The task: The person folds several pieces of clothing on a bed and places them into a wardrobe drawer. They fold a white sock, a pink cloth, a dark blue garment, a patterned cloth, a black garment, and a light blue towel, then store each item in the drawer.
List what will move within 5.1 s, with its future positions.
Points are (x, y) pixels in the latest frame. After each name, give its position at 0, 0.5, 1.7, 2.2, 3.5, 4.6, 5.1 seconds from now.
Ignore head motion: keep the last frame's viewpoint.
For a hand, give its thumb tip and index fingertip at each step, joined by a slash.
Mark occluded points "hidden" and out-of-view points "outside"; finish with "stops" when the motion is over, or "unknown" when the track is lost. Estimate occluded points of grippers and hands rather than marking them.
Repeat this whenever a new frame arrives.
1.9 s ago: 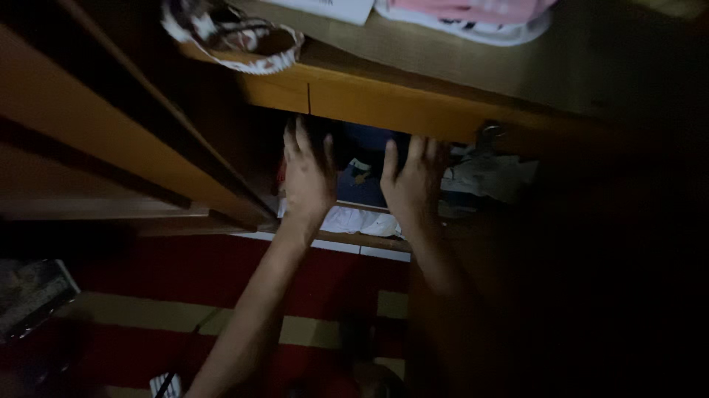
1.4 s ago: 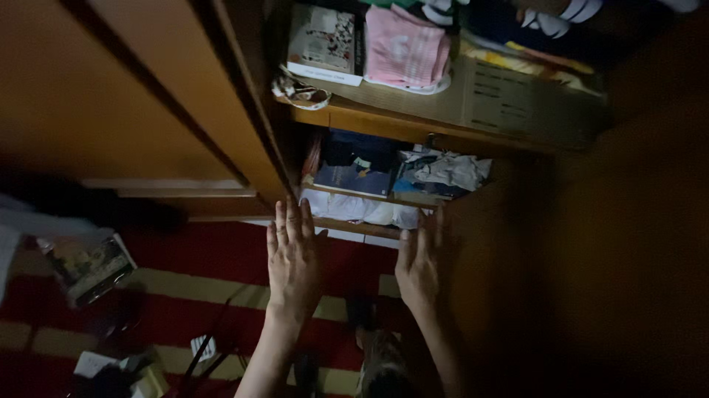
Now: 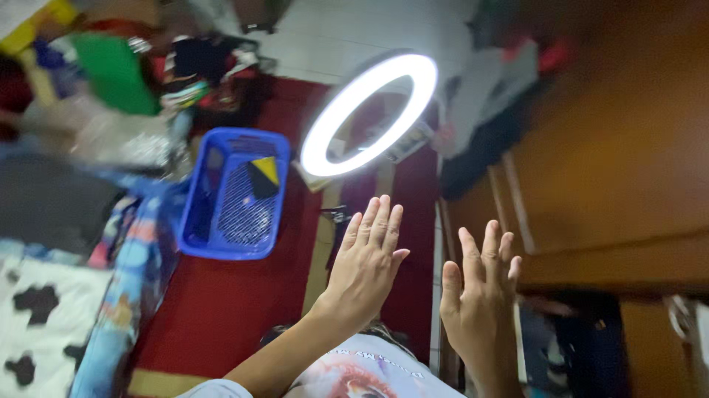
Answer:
left hand: (407, 251)/(395, 207) (94, 254)/(35, 239) outside outside outside outside outside
right hand: (451, 263)/(465, 232) (152, 236)/(158, 197) outside outside outside outside outside

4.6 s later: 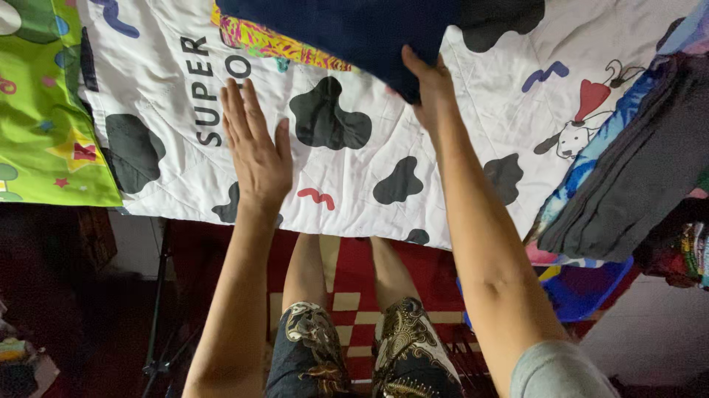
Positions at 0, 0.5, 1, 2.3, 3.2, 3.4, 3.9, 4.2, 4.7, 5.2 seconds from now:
folded dark blue garment: (349, 28) (356, 26) (368, 31) (382, 170) (376, 178) (376, 177) (415, 229) (507, 336) outside outside
left hand: (284, 118)/(243, 82) outside outside (329, 139)/(325, 112) (344, 165)/(330, 153) (351, 161)/(332, 154) (369, 212)/(355, 196) (453, 305)/(429, 255) outside outside
right hand: (407, 51)/(407, 40) (403, 60)/(417, 36) (434, 27)/outside (413, 203)/(415, 203) (403, 183)/(413, 180) (399, 198)/(403, 193) (434, 238)/(435, 224) (510, 302)/(507, 276) outside outside

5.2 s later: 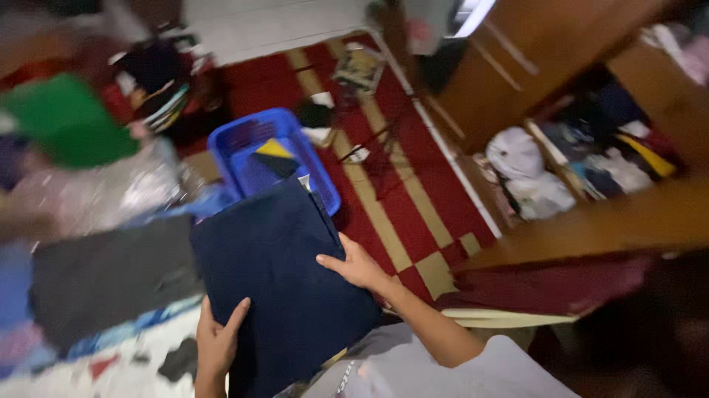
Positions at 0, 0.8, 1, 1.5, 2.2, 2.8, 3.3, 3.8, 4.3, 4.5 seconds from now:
folded dark blue garment: (282, 285) (456, 182) (481, 175) (525, 178) (560, 151) (568, 131) (570, 128) (581, 121) stops
left hand: (246, 301)/(229, 287) (432, 168)/(425, 155) (462, 152)/(460, 143) (512, 154)/(512, 147) (557, 125)/(552, 123) (569, 105)/(568, 104) (566, 110)/(560, 107) (582, 100)/(576, 96) stops
right hand: (319, 258)/(320, 233) (497, 186)/(499, 189) (518, 185)/(522, 190) (557, 197)/(553, 206) (585, 169)/(578, 187) (585, 151)/(579, 172) (590, 141)/(587, 159) (609, 131)/(609, 148) (621, 133)/(622, 141) (634, 134)/(637, 142)

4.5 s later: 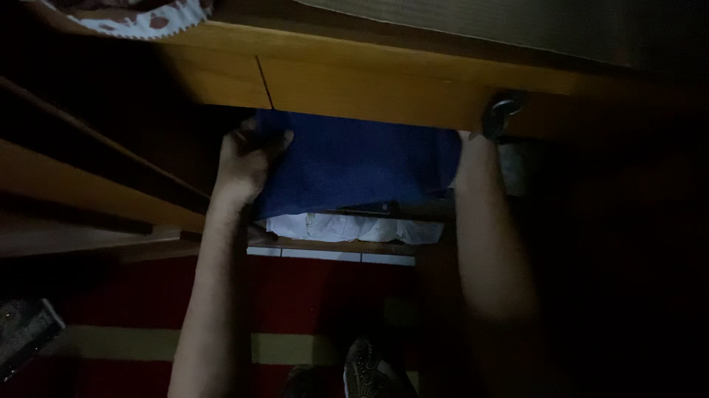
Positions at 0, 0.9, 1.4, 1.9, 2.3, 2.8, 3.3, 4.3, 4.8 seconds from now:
folded dark blue garment: (352, 157) (332, 133) (326, 144) (329, 149) (324, 140) (318, 133) (314, 127) (286, 177) (286, 177)
left hand: (290, 137)/(278, 132) (264, 55)/(262, 45) (276, 78)/(274, 72) (304, 144)/(270, 105) (306, 135)/(285, 111) (286, 92)/(281, 82) (281, 113)/(275, 96) outside/(107, 365) unknown
right hand: (440, 72)/(453, 65) (414, 63)/(431, 59) (369, 133)/(394, 107) (344, 182)/(358, 113) (337, 152)/(349, 117) (335, 105)/(345, 96) (327, 131)/(346, 100) outside/(457, 322) unknown

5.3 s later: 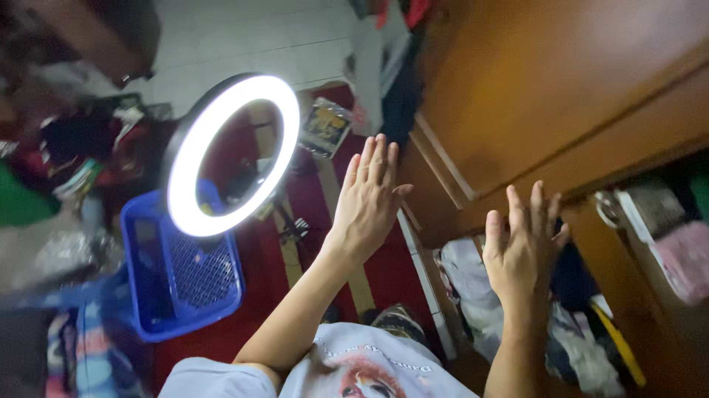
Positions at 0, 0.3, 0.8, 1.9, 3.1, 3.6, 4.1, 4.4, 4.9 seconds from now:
left hand: (409, 187)/(390, 145) (351, 209)/(309, 171) outside outside outside outside outside outside outside
right hand: (491, 214)/(511, 188) (422, 193)/(427, 152) (249, 358)/(218, 321) outside outside outside outside outside outside

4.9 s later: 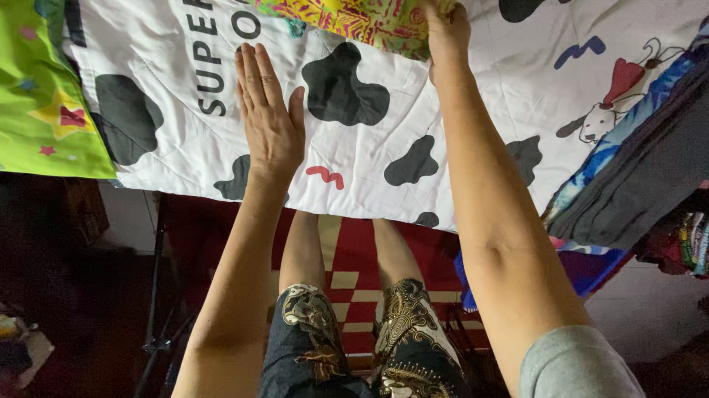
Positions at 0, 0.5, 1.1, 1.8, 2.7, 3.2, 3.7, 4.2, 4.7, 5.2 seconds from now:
yellow, green and pink patterned cloth: (354, 18) (373, 40) (349, 84) (345, 141) hidden hidden outside outside outside outside
left hand: (299, 85)/(256, 48) (304, 63)/(310, 51) (315, 105)/(315, 93) (309, 159)/(307, 140) outside/(421, 376) outside outside/(667, 395) outside outside outside
right hand: outside (394, 96)/(391, 85) (402, 84)/(444, 55) (387, 137)/(392, 132) outside outside outside outside outside outside

